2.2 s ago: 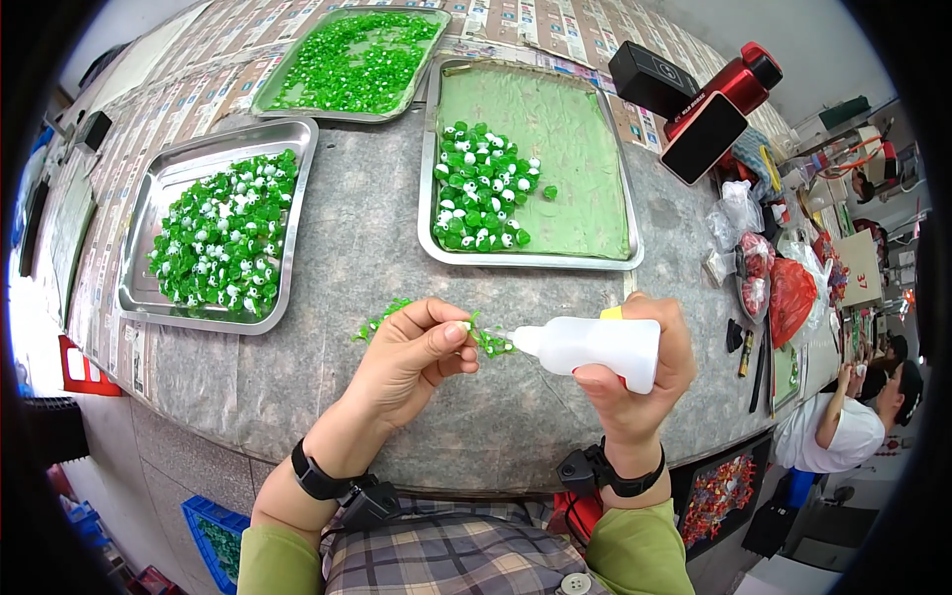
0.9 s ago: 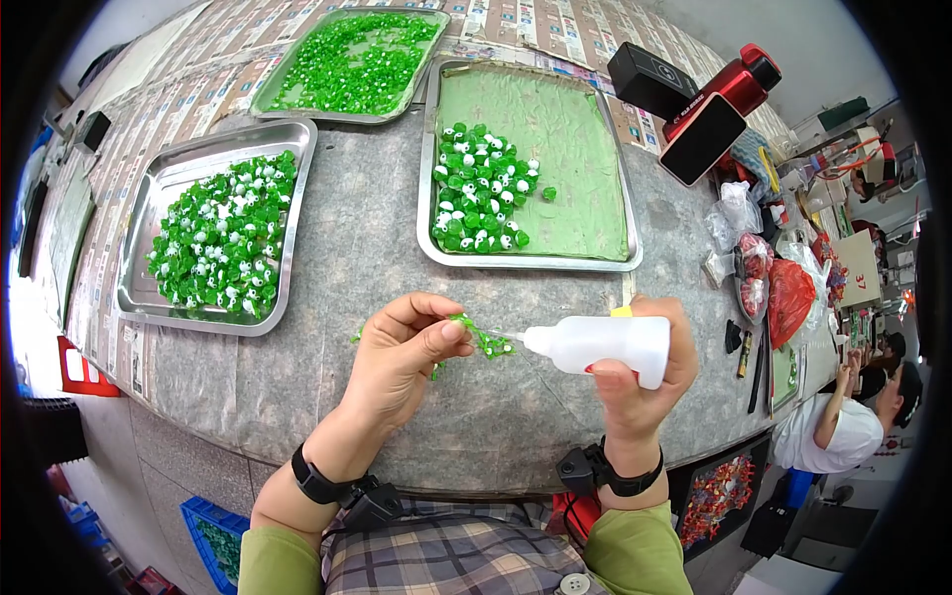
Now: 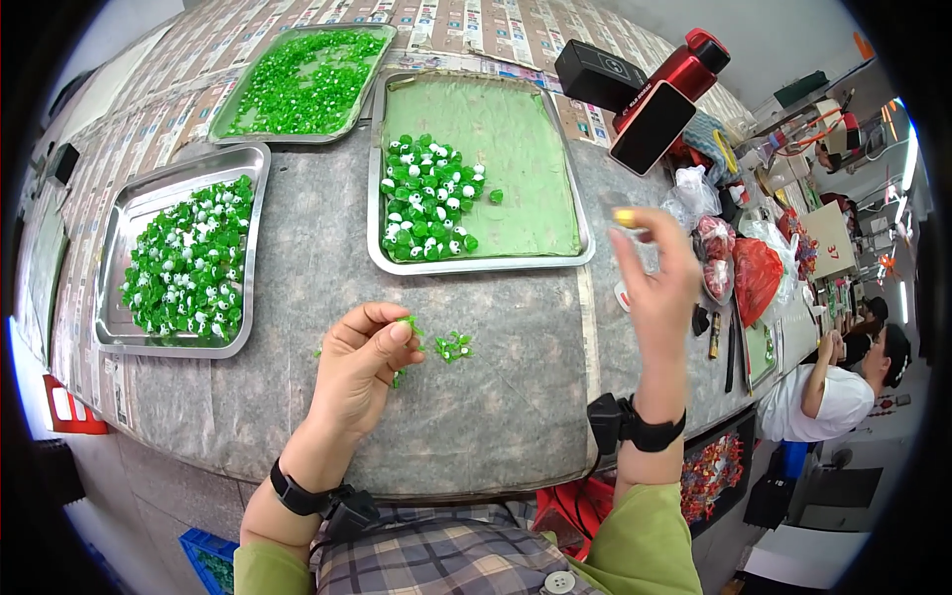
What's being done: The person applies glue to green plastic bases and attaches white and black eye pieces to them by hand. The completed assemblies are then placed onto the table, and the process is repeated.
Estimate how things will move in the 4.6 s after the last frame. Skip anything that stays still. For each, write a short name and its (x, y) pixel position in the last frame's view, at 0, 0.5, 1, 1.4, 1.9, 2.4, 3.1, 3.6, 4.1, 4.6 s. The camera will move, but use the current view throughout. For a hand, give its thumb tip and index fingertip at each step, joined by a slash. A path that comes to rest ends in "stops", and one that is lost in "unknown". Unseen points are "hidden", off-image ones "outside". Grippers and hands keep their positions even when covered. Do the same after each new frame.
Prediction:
white plastic glue bottle: (622, 296) (622, 296) (622, 296) (622, 296) (622, 296) (622, 296) (622, 296) (622, 296) (622, 296) (643, 292)
small green plastic base: (411, 323) (413, 321) (432, 334) (433, 333) (438, 339) (444, 351) hidden hidden hidden hidden
green and white eye piece: (495, 196) (491, 207) (454, 334) (453, 334) (450, 339) (456, 349) hidden hidden hidden hidden
small green plastic base: hidden hidden hidden hidden hidden hidden hidden hidden (449, 352) (407, 321)
left hand: (401, 324)/(403, 315) (399, 325)/(404, 315) (417, 333)/(423, 321) (417, 333)/(420, 322) (429, 346)/(427, 336) (438, 361)/(434, 348) (229, 274)/(254, 248) (337, 293)/(363, 274) (430, 342)/(448, 345) (390, 317)/(395, 309)
right hand: (620, 240)/(638, 217) (497, 229)/(500, 204) (469, 348)/(462, 323) (468, 349)/(462, 320) (467, 352)/(462, 328) (468, 350)/(452, 330) (485, 347)/(488, 335) (479, 340)/(485, 327) (469, 355)/(471, 342) (639, 302)/(650, 281)

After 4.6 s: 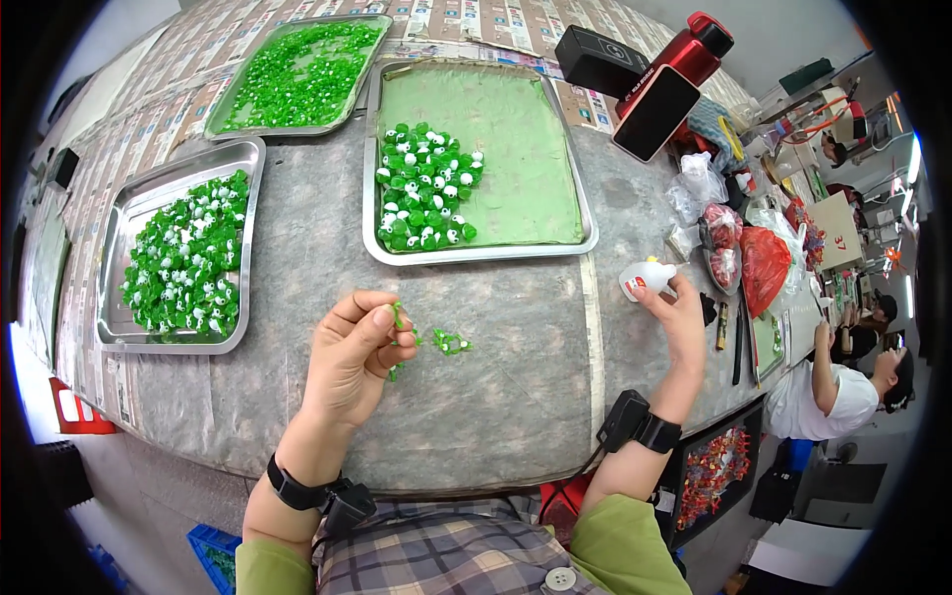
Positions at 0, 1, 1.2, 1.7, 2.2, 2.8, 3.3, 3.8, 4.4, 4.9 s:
white plastic glue bottle: (644, 280) (540, 336) (536, 336) (541, 326) (537, 334) (646, 242) (641, 273) stops
small green plastic base: (397, 314) (417, 324) (419, 325) (417, 323) (410, 320) (405, 317) (407, 312) (404, 312) (425, 328) (432, 327)
green and white eye piece: (469, 232) (469, 232) (469, 232) (469, 232) (469, 232) (469, 232) (469, 232) (474, 229) (446, 328) (450, 328)
left hand: (379, 310)/(386, 302) (400, 327)/(407, 320) (403, 327)/(407, 322) (399, 325)/(408, 325) (399, 325)/(399, 310) (393, 321)/(397, 307) (392, 315)/(395, 306) (389, 315)/(394, 305) (410, 327)/(415, 319) (414, 328)/(416, 322)
right hand: (640, 290)/(651, 269) (500, 375)/(565, 309) (496, 371)/(561, 310) (506, 357)/(565, 301) (510, 362)/(565, 307) (643, 254)/(655, 229) (678, 263)/(704, 247) (475, 242)/(491, 230) (456, 345)/(455, 314) (463, 338)/(461, 312)

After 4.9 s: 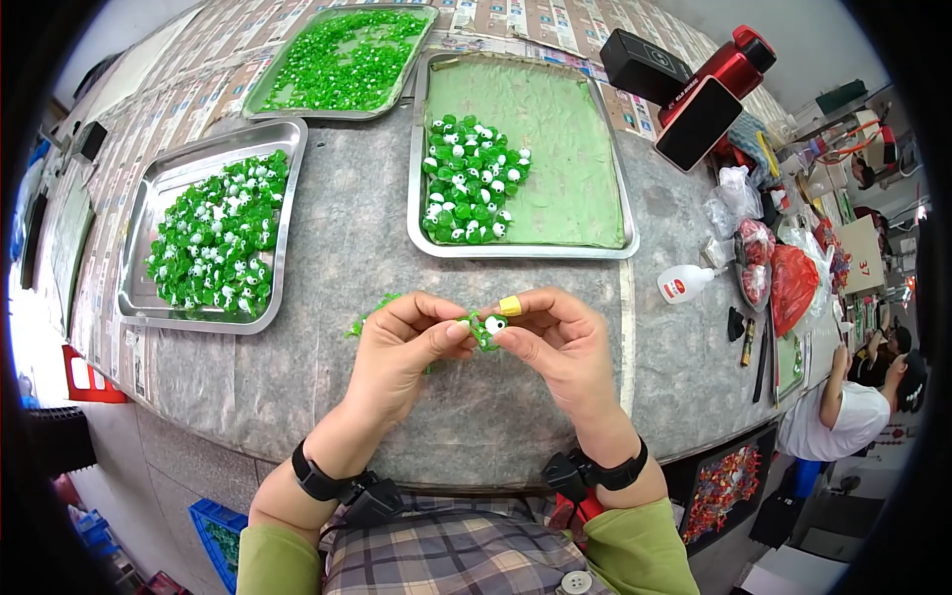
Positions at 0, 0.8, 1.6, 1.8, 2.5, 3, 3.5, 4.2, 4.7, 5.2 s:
white plastic glue bottle: (684, 283) (684, 283) (684, 283) (684, 283) (684, 283) (684, 283) (684, 279) (604, 346) (584, 347) (592, 335)
small green plastic base: (473, 321) (477, 341) (325, 259) hidden hidden hidden hidden hidden hidden hidden
green and white eye piece: (494, 324) (489, 338) (332, 257) hidden hidden hidden hidden hidden hidden hidden
small green plastic base: hidden hidden hidden hidden (503, 314) (464, 326) stops
left hand: (454, 322)/(457, 315) (471, 349)/(464, 337) (315, 281)/(327, 259) (258, 254)/(292, 222) (462, 330)/(465, 318) (457, 327)/(461, 315) (445, 316)/(446, 305) (445, 323)/(451, 316) stops
right hand: (504, 335)/(504, 308) (500, 344)/(485, 317) (520, 323)/(520, 302) (506, 342)/(519, 324) (518, 328)/(517, 313) (583, 302)/(583, 289) (681, 280)/(689, 268) (571, 382)/(634, 317) (550, 376)/(611, 319) (563, 363)/(622, 310)

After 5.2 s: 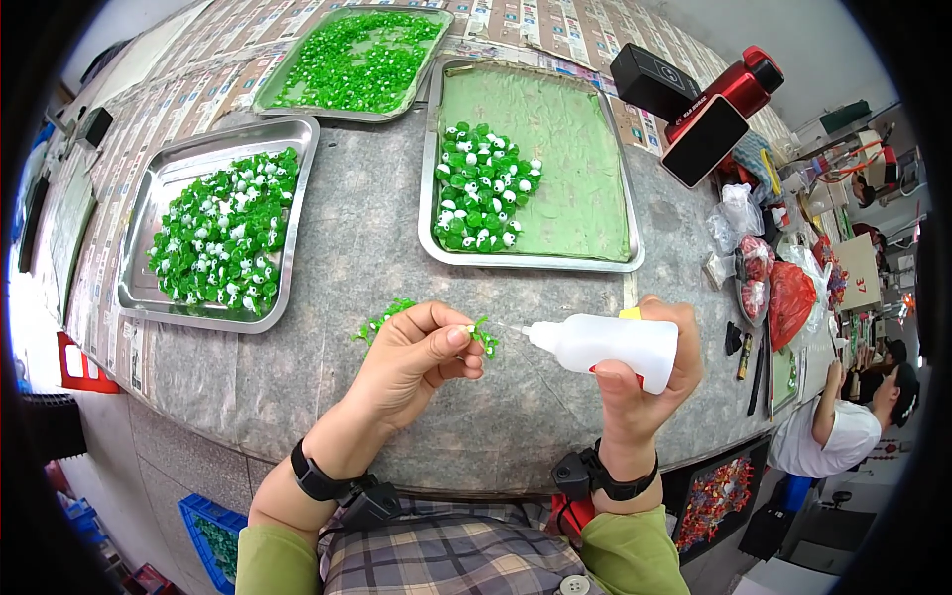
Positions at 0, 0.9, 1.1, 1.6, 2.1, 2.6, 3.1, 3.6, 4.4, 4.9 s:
white plastic glue bottle: (610, 348) (700, 284) (697, 284) (693, 295) (687, 310) stops
small green plastic base: (476, 327) (465, 320) (462, 319) (458, 317) (462, 316) (487, 343) (478, 336) (472, 325) (486, 347) (378, 272)
green and white eye piece: hidden hidden hidden hidden (539, 216) (501, 328) (498, 337) (497, 334) (498, 343) (386, 269)
left hand: (461, 328)/(466, 331) (456, 324)/(458, 310) (452, 322)/(454, 309) (448, 319)/(449, 307) (451, 320)/(455, 310) (475, 342)/(482, 332) (466, 334)/(471, 322) (456, 322)/(462, 314) (479, 351)/(475, 341) (364, 287)/(369, 272)
right hand: (580, 374)/(637, 324) (703, 304)/(708, 278) (688, 293)/(701, 272) (640, 254)/(653, 238) (537, 233)/(539, 206) (520, 329)/(512, 307) (510, 346)/(496, 318) (507, 350)/(501, 319) (509, 345)/(493, 319) (518, 325)/(515, 308)

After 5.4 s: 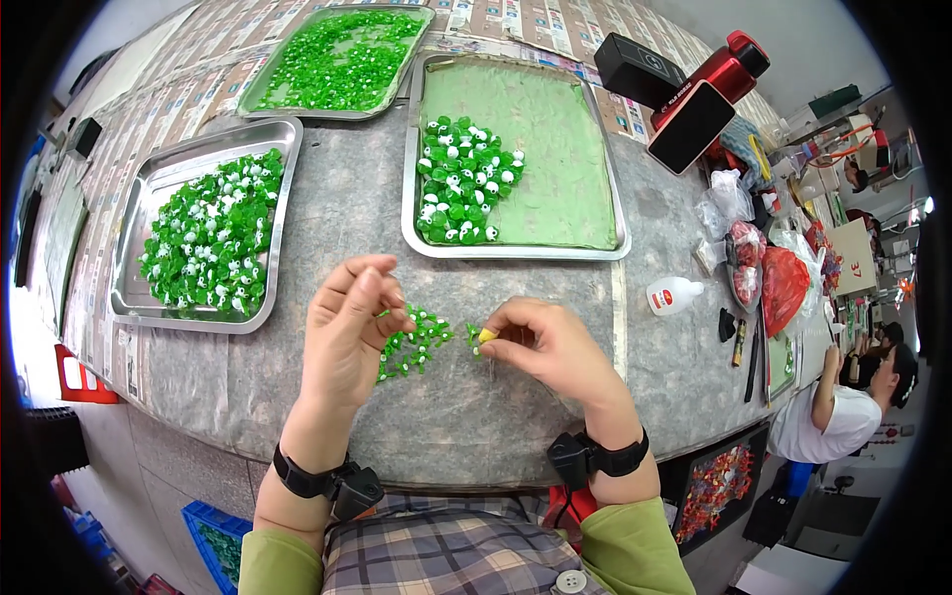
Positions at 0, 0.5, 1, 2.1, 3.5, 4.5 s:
white plastic glue bottle: (671, 295) (671, 295) (682, 283) (583, 343) (674, 296) (674, 298)
small green plastic base: (479, 348) (447, 312) (456, 314) (456, 317) (449, 310) (444, 308)
left hand: (362, 274)/(388, 261) (432, 312)/(447, 298) (438, 317)/(450, 300) (440, 318)/(448, 316) (438, 314)/(440, 298) (430, 310)/(434, 300)
right hand: (493, 343)/(500, 333) (674, 296)/(687, 286) (664, 289)/(675, 273) (544, 375)/(608, 317) (689, 305)/(696, 274) (525, 145)/(531, 135)

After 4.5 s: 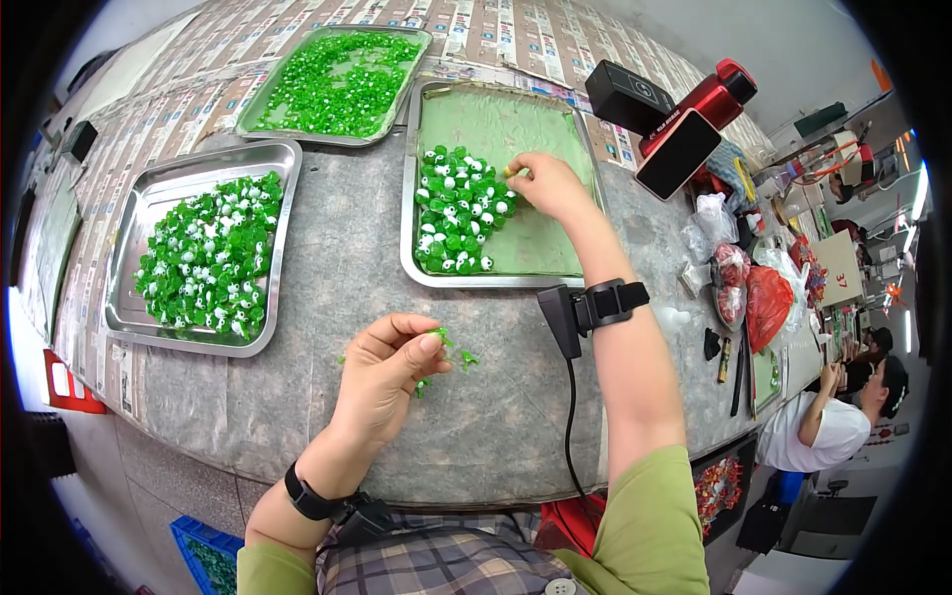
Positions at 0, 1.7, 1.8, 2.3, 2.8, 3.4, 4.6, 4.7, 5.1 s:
white plastic glue bottle: (674, 321) (674, 321) (674, 321) (674, 321) (674, 321) (674, 321) (657, 323) (655, 321) (652, 314)
small green plastic base: (442, 336) (459, 353) (462, 355) (468, 367) (463, 357) hidden hidden hidden hidden
green and white eye piece: (509, 177) (477, 352) (478, 354) (479, 364) (470, 348) hidden hidden hidden hidden
small green plastic base: (469, 357) hidden hidden hidden hidden hidden (440, 346) (441, 347) (452, 347)
left hand: (428, 338)/(432, 328) (451, 356)/(451, 347) (453, 357)/(452, 348) (460, 373)/(457, 362) (442, 357)/(435, 346) (407, 324)/(420, 311) (427, 339)/(433, 334) (429, 340)/(436, 334) (437, 346)/(443, 340)
right hand: (516, 175)/(521, 164) (489, 363)/(489, 336) (489, 363)/(488, 338) (490, 367)/(481, 342) (498, 354)/(485, 336) (476, 367)/(475, 356) (663, 326)/(684, 305) (646, 327)/(663, 305) (643, 337)/(653, 294)

